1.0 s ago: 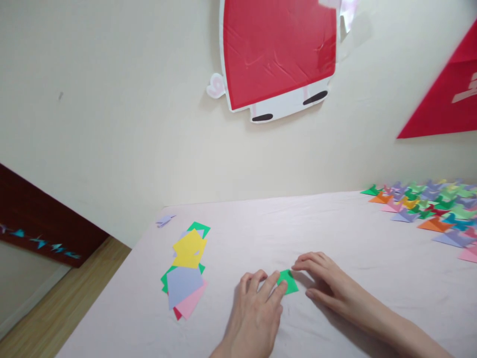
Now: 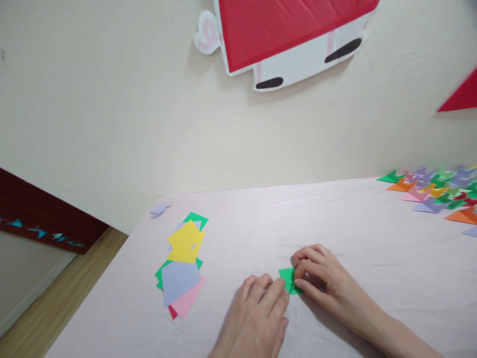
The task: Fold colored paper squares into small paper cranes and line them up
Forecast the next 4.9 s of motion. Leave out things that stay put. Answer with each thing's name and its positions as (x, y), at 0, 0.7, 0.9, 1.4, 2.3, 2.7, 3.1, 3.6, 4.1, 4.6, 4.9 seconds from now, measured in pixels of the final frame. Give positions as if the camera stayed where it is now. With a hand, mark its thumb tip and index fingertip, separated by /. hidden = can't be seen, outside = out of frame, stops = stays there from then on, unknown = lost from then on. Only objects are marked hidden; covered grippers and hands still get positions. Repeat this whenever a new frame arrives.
green origami paper being folded: (288, 280) (289, 280) (289, 280) (289, 280) (291, 279) (295, 283) (298, 301) (293, 284) (293, 283) stops
left hand: (289, 319)/(289, 296) (292, 316)/(294, 293) (292, 314)/(293, 293) (294, 317)/(295, 292) (295, 317)/(291, 297) (302, 321)/(293, 285) (296, 320)/(301, 297) (295, 296)/(294, 286) (296, 299)/(299, 295) (285, 286)/(292, 292) (281, 283)/(288, 286)
right hand: (296, 276)/(298, 286) (294, 275)/(298, 282) (294, 275)/(296, 281) (296, 271)/(294, 276) (308, 279)/(291, 270) (310, 278)/(305, 283) (310, 303)/(296, 300) (307, 284)/(296, 287) (305, 282)/(296, 291) (301, 283)/(301, 291) (301, 280)/(302, 287)

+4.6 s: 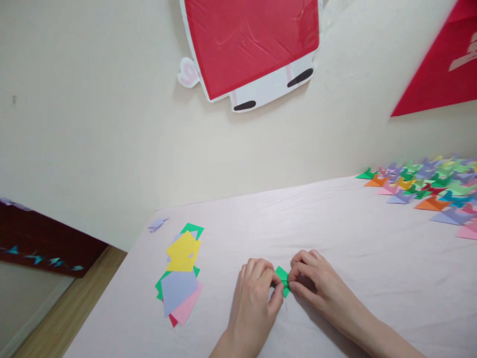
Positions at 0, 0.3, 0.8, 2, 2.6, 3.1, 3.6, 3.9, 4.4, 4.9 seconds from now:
left hand: (276, 284)/(282, 289) (273, 282)/(279, 284) (271, 279)/(277, 277) (273, 279)/(279, 278) (275, 282)/(280, 280) (266, 289)/(281, 278) (268, 287)/(280, 278) (268, 289)/(279, 279) (268, 284)/(279, 279) (267, 297)/(277, 287)
right hand: (291, 280)/(290, 287) (290, 277)/(291, 284) (291, 275)/(290, 282) (295, 277)/(288, 281) (289, 279)/(286, 281) (292, 278)/(287, 281) (286, 279)/(286, 280) (286, 283)/(284, 280) (301, 278)/(285, 277) (290, 289)/(284, 280)

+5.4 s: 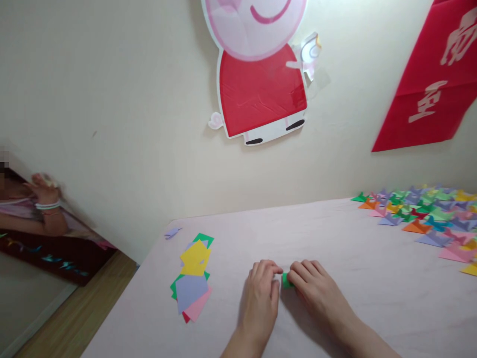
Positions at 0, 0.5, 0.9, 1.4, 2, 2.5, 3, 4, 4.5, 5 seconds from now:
left hand: (274, 284)/(286, 276) (278, 309)/(292, 292) (279, 314)/(291, 295) (284, 316)/(293, 298) (285, 316)/(292, 296) (286, 315)/(292, 296) (284, 312)/(292, 295) (285, 312)/(291, 295) (281, 318)/(288, 301) (277, 310)/(290, 290)
right hand: (295, 278)/(290, 285) (299, 292)/(296, 294) (294, 288)/(296, 295) (294, 284)/(296, 292) (296, 286)/(296, 291) (299, 285)/(296, 289) (298, 289)/(293, 289) (297, 290)/(287, 279) (309, 283)/(293, 274) (292, 287)/(278, 283)

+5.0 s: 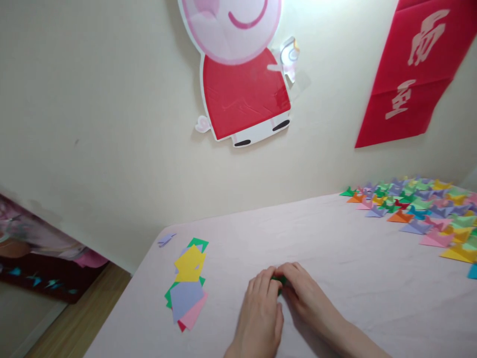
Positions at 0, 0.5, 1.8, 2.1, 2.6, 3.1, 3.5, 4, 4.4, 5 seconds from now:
left hand: (273, 309)/(285, 289) (277, 295)/(274, 279) (270, 284)/(271, 287) (269, 283)/(270, 286) (268, 283)/(270, 285) (268, 282)/(271, 284) (268, 285)/(272, 281) (268, 287)/(272, 281) (264, 289)/(271, 281) (264, 292)/(271, 282)
right hand: (286, 286)/(272, 282) (286, 289)/(280, 292) (282, 282)/(283, 288) (282, 281)/(283, 288) (284, 280)/(284, 285) (289, 280)/(281, 284) stops

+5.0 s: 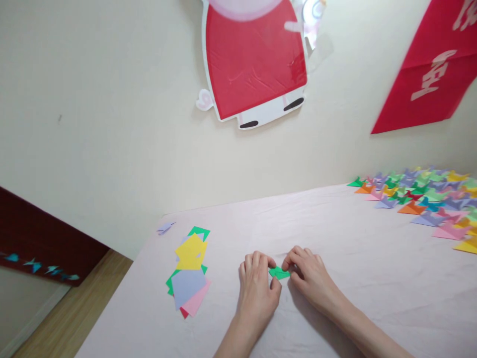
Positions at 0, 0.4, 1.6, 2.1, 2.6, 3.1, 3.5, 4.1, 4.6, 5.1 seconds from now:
green origami paper being folded: (279, 272) (278, 272) (275, 264) (279, 265) (276, 262) (277, 265) (280, 269) (287, 270) (287, 270) (284, 276)
left hand: (268, 281)/(276, 271) (269, 279)/(279, 268) (267, 259)/(268, 267) (283, 271)/(279, 266) (276, 264)/(274, 276) (277, 270)/(277, 255) (284, 274)/(284, 264) (278, 274)/(283, 275) (279, 272)/(282, 277) (274, 278)/(285, 272)
right hand: (297, 272)/(285, 273) (288, 276)/(280, 275) (290, 262)/(287, 267) (286, 268)/(290, 277) (285, 267)/(286, 273) (283, 271)/(286, 279) (286, 268)/(285, 274) (285, 271)/(286, 268) (290, 268)/(292, 273) (291, 271)/(288, 272)

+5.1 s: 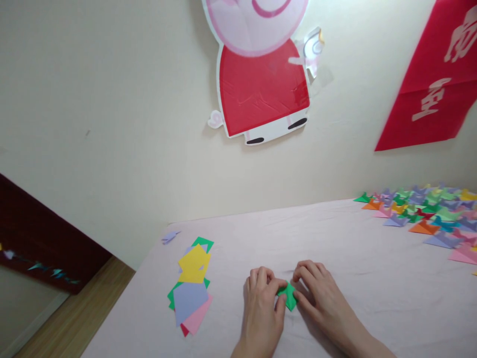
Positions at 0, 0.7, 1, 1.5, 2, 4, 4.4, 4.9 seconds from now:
green origami paper being folded: (289, 295) (289, 296) (293, 297) (292, 296) (289, 297) (290, 282) (288, 286) (291, 289)
left hand: (279, 297)/(290, 290) (282, 301)/(293, 295) (284, 292)/(291, 295) (287, 289)/(289, 292) (282, 282)/(290, 287) (284, 283)/(281, 260) (280, 295)/(282, 278) (281, 293)/(287, 286)
right hand: (297, 290)/(294, 291) (296, 294)/(292, 302) (303, 289)/(297, 296) (296, 287)/(297, 293) (297, 288)/(290, 285) (291, 273)/(283, 274) (290, 279)/(282, 280) (293, 280)/(289, 286)

